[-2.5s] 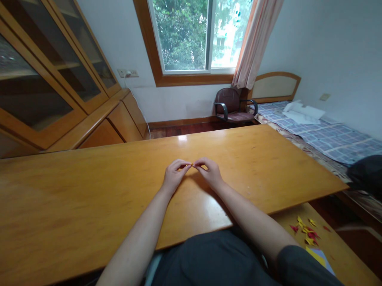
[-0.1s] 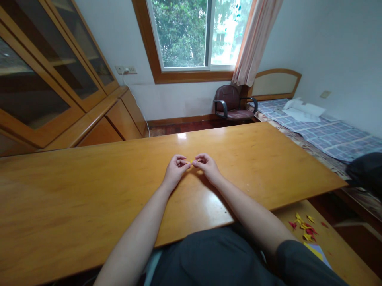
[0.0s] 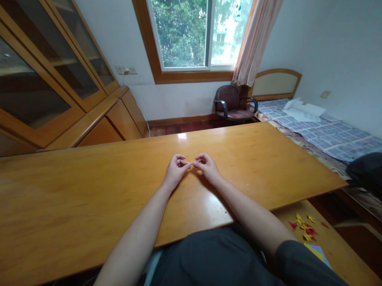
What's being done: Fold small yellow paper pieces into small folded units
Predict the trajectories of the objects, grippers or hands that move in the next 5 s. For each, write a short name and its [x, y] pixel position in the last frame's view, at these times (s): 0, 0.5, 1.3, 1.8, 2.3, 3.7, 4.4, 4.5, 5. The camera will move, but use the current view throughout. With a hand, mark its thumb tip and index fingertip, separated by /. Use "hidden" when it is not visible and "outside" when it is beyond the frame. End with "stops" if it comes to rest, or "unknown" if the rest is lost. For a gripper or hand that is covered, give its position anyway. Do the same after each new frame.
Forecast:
left hand: [192, 164]/[184, 159] [190, 163]/[183, 160] [189, 163]/[182, 159] [188, 162]/[186, 158] [191, 164]/[189, 162] [191, 165]/[188, 162] [191, 166]/[192, 166] stops
right hand: [193, 162]/[197, 160] [192, 163]/[196, 158] [194, 161]/[192, 164] [193, 164]/[193, 162] [194, 163]/[193, 164] [193, 164]/[192, 165] stops

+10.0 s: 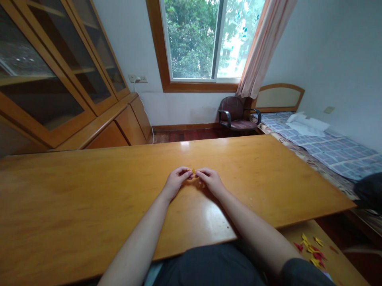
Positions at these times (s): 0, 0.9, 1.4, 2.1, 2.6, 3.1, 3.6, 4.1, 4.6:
left hand: [192, 172]/[191, 172] [192, 173]/[190, 171] [191, 175]/[190, 173] [192, 175]/[192, 174] [192, 176]/[191, 175] [192, 175]/[191, 172] [191, 174]/[192, 176] [192, 176]/[189, 178] [193, 177]/[188, 180]

